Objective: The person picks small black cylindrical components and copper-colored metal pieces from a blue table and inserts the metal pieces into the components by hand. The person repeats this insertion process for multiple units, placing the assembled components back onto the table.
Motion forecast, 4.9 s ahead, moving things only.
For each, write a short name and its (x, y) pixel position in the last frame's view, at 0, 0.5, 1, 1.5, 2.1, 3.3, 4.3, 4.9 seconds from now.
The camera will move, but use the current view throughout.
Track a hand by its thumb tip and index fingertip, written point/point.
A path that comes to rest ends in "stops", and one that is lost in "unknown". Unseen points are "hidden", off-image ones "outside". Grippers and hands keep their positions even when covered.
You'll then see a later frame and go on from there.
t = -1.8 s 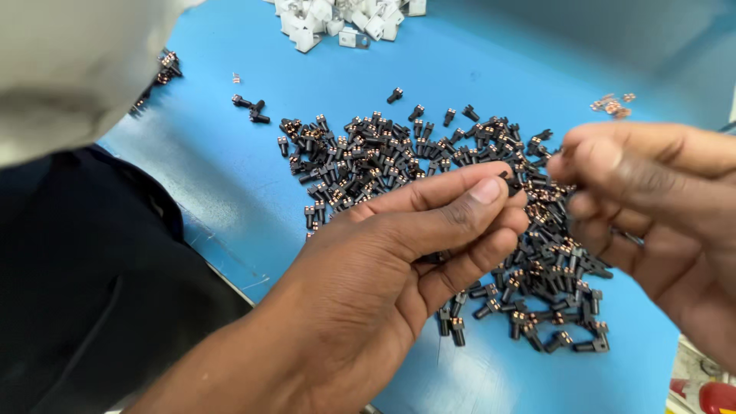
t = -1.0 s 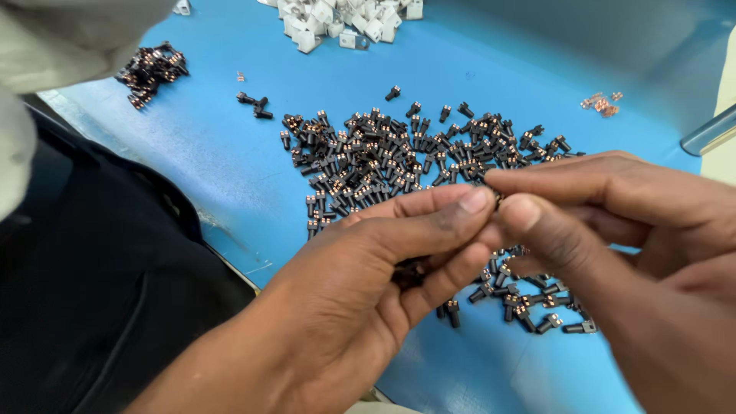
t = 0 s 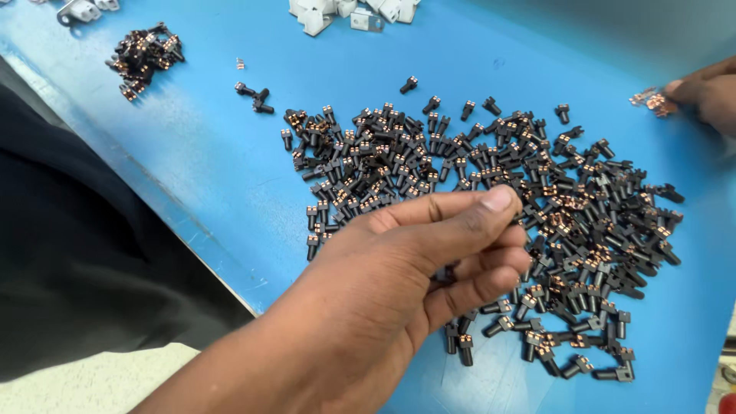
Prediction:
black cylindrical component: (485, 242) (523, 209) (560, 281) (520, 240) (564, 115) hidden hidden hidden
black cylindrical component: hidden hidden hidden hidden hidden hidden (641, 392) outside
left hand: (493, 199)/(515, 227) (487, 213)/(522, 210) (526, 302)/(550, 283) (494, 267)/(508, 261) (473, 253)/(493, 219) (458, 257)/(483, 252) outside/(635, 354) unknown
right hand: (634, 78)/(643, 79) (712, 93)/(688, 115) (602, 247)/(585, 235) (556, 247)/(537, 221) (568, 99)/(579, 91) (640, 114)/(649, 106) outside outside

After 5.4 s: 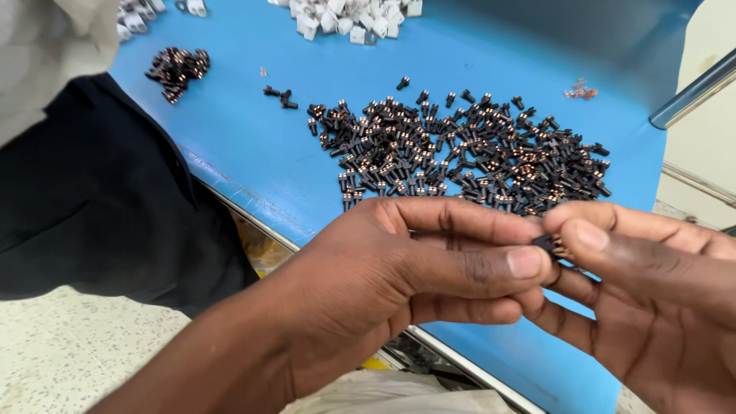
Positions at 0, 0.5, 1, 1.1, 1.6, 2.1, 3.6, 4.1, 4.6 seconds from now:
black cylindrical component: (546, 245) (480, 230) (570, 107) hidden hidden hidden hidden hidden hidden
left hand: (515, 255)/(527, 244) (455, 235)/(469, 237) (463, 272)/(464, 257) (457, 248)/(466, 252) (487, 168)/(488, 190) (495, 133)/(512, 148) (257, 37)/(266, 42) outside outside
right hand: (596, 229)/(555, 234) (506, 254)/(495, 229) (561, 102)/(563, 104) (548, 91)/(556, 95) (565, 83)/(571, 77) (568, 155)/(576, 104) (604, 98)/(598, 111) (603, 102)/(601, 111) (686, 85)/(668, 98)

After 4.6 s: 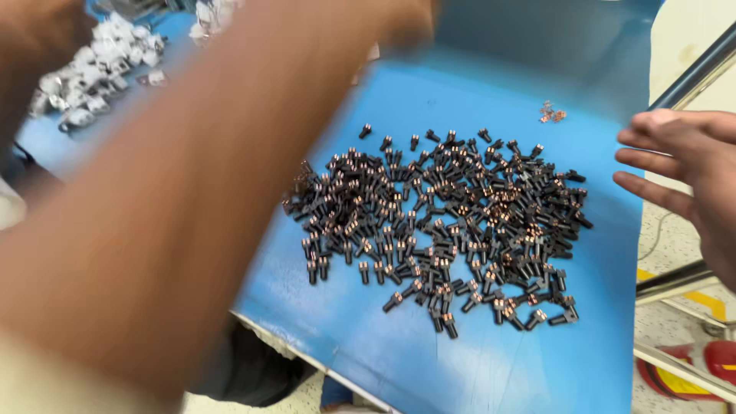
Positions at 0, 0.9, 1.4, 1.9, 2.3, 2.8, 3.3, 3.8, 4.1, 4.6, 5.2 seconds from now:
handful of black components: hidden (463, 352) (418, 315) (404, 300) (403, 275) (411, 291) (413, 325) (426, 300) (421, 289) (425, 281) (418, 330)
black cylindrical component: hidden hidden (445, 246) (430, 237) (441, 216) (468, 223) (485, 246) (574, 154) hidden hidden hidden
black cylindrical component: hidden hidden hidden hidden hidden hidden hidden hidden hidden (481, 204) (500, 249)
small copper clip: hidden hidden hidden hidden hidden hidden hidden hidden hidden (558, 141) (513, 240)
left hand: outside (451, 257)/(516, 277) (422, 245)/(441, 257) (414, 232)/(429, 248) (415, 213)/(431, 233) (443, 219)/(469, 234) (450, 254)/(476, 255) (431, 257)/(456, 251) (441, 217)/(462, 239) (453, 203)/(474, 211) (461, 239)/(491, 252)
right hand: (647, 118)/(633, 128) (484, 311)/(482, 299) (563, 187)/(559, 190) (561, 94)/(563, 85) (531, 83)/(538, 89) (535, 200)/(512, 201) (505, 237)/(495, 219) (583, 156)/(588, 153) (551, 119)/(561, 120) (584, 141)/(581, 125) (534, 251)/(536, 198)

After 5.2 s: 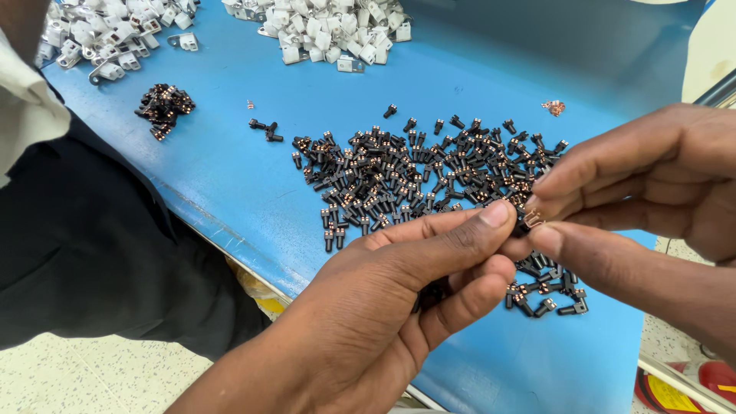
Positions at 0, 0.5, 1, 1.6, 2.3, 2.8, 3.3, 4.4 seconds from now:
handful of black components: (431, 294) (433, 265) (441, 253) (433, 247) (451, 264) (437, 282) (451, 265) hidden
black cylindrical component: (520, 223) (507, 196) (588, 146) hidden hidden hidden hidden hidden
left hand: (483, 210)/(510, 227) (478, 194)/(497, 204) (434, 212)/(463, 215) (432, 211)/(452, 218) (457, 196)/(490, 218) (471, 194)/(481, 224) (472, 184)/(489, 230) (501, 217)/(524, 250)
right hand: (552, 231)/(560, 179) (524, 208)/(526, 168) (597, 139)/(610, 133) (563, 85)/(568, 88) (592, 232)/(564, 227) (584, 237)/(561, 229) (587, 221)/(565, 215) (556, 231)/(544, 220)

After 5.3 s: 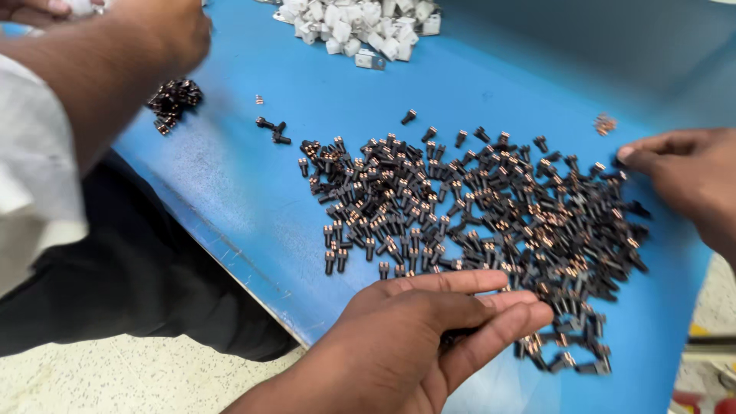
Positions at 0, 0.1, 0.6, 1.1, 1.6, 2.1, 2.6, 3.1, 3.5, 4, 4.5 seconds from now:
handful of black components: (455, 337) (443, 307) (439, 326) (454, 327) (466, 375) (472, 321) (461, 327) (442, 334) (439, 316) (436, 299) (429, 300)
black cylindrical component: hidden hidden (473, 287) (532, 258) (542, 280) (552, 300) (561, 319) (507, 331) (576, 235) hidden hidden
small copper clip: hidden hidden hidden (622, 231) (607, 244) (590, 260) hidden hidden hidden hidden hidden
left hand: (482, 294)/(493, 284) (448, 264)/(470, 274) (455, 279)/(479, 270) (496, 231)/(523, 262) (519, 272)/(543, 283) (547, 315)/(580, 286) (560, 360)/(553, 327) (528, 347)/(499, 332) (504, 257)/(498, 302) (449, 240)/(475, 248) (457, 217)/(481, 249)
right hand: (632, 158)/(635, 163) (617, 149)/(619, 163) (599, 116)/(607, 113) (669, 236)/(639, 243) (587, 274)/(580, 265) (636, 265)/(605, 263) (614, 298)/(594, 308) (546, 324)/(530, 311) (619, 234)/(601, 235) (615, 128)/(625, 112) (625, 129)/(644, 125)

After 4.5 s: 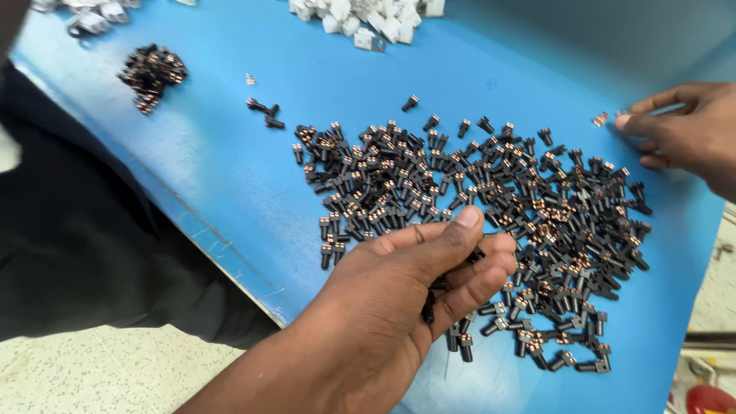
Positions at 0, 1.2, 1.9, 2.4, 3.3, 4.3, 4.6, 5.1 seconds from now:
handful of black components: (432, 299) (416, 322) (428, 324) (442, 296) (452, 348) (437, 319) (440, 330) (434, 315)
black cylindrical component: (475, 254) (494, 262) (519, 265) (540, 230) (538, 277) hidden hidden hidden
left hand: (465, 212)/(488, 246) (469, 248)/(484, 260) (493, 251)/(508, 248) (505, 220)/(525, 225) (520, 264)/(537, 284) (463, 216)/(483, 252) (457, 218)/(486, 260) (477, 214)/(491, 246)
right hand: (627, 125)/(645, 120) (633, 140)/(635, 137) (624, 142)/(643, 146) (657, 115)/(653, 104) (567, 281)/(559, 252) (636, 157)/(653, 139) (625, 144)/(634, 133) (603, 156)/(607, 152)

